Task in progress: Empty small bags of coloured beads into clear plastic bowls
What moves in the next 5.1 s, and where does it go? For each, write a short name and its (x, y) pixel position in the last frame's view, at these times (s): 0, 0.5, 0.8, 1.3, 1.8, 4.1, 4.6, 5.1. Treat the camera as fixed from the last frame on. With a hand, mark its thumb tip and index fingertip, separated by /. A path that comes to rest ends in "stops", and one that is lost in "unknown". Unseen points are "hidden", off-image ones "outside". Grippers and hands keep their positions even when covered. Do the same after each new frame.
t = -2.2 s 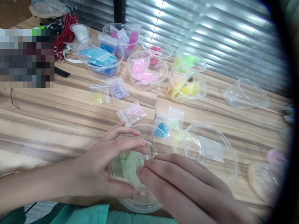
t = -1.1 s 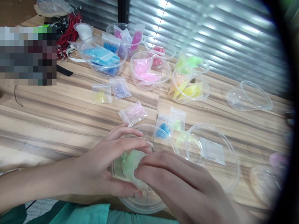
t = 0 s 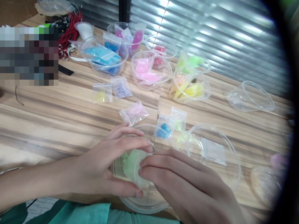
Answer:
right hand: (151, 181)/(144, 181) (153, 177)/(142, 176) (156, 195)/(141, 181) (164, 187)/(139, 164) (161, 194)/(133, 171) unknown

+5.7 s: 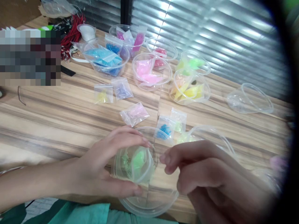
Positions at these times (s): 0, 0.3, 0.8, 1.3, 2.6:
small zip bag of green beads: (140, 163) (138, 151) (138, 150) (139, 152) (140, 164)
left hand: (136, 196)/(150, 143) (132, 167)/(141, 130) (133, 166)/(141, 132) (135, 172)/(143, 134) (134, 189)/(151, 146)
right hand: (182, 167)/(180, 191) (155, 171)/(142, 150) (145, 188)/(132, 175) (150, 188)/(134, 182) (149, 188)/(135, 186)

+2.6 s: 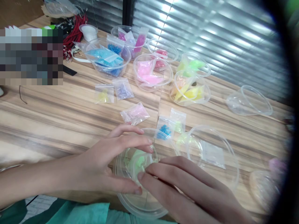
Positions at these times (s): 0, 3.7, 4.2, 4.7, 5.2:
left hand: (133, 188)/(151, 146) (136, 194)/(156, 148) (133, 195)/(151, 149) (134, 198)/(152, 142) (134, 200)/(150, 138)
right hand: (149, 188)/(135, 185) (166, 204)/(132, 171) unknown

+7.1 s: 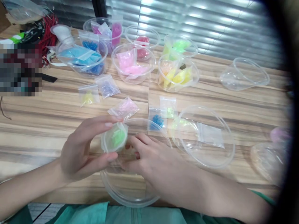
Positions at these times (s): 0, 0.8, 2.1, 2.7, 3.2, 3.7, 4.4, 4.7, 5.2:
small zip bag of green beads: hidden (118, 150) (121, 151) (123, 163) (120, 167) (120, 167) (121, 166) (118, 162) (117, 162)

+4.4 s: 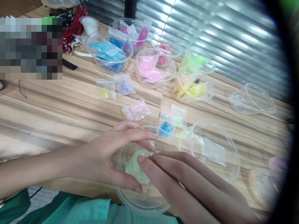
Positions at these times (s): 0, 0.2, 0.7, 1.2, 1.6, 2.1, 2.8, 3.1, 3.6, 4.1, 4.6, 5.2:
small zip bag of green beads: (136, 165) (136, 161) (136, 160) (135, 161) (135, 162) (135, 153) (135, 141) (133, 140) (137, 143) (138, 148) (138, 148) (136, 154)
left hand: (134, 184)/(159, 138) (134, 197)/(160, 138) (134, 182)/(157, 139) (136, 199)/(162, 139) (135, 185)/(158, 137) (129, 165)/(132, 104) (126, 145)/(118, 106) (126, 156)/(121, 112) (137, 166)/(143, 114) (138, 169)/(150, 120) (139, 170)/(156, 120) (139, 176)/(166, 125)
right hand: (146, 174)/(137, 170) (142, 174)/(134, 170) (144, 193)/(134, 181) (137, 174)/(133, 176) (142, 176)/(138, 182) (153, 169)/(142, 159) (142, 179)/(135, 179) (147, 180)/(134, 162) (152, 190)/(146, 194) (151, 185)/(142, 191) (154, 178)/(138, 181) (169, 169)/(145, 166)

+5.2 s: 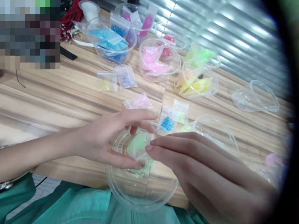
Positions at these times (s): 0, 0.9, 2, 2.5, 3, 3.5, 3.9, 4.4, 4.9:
small zip bag of green beads: (138, 146) (132, 150) (133, 150) (132, 148) (131, 149) (138, 143) (139, 135) (139, 134) (139, 144)
left hand: (140, 167)/(172, 116) (141, 172)/(166, 120) (141, 169)/(158, 120) (139, 170)/(161, 122) (138, 173)/(162, 121) (134, 168)/(148, 103) (138, 162)/(149, 110) (135, 154)/(145, 110) (141, 170)/(158, 113)
right hand: (172, 160)/(148, 156) (151, 161)/(141, 162) (151, 165)/(139, 167) (147, 178)/(132, 173) (149, 177)/(132, 172) (179, 170)/(165, 185) (143, 159)/(131, 147) (144, 177)/(140, 183) (152, 160)/(143, 152)

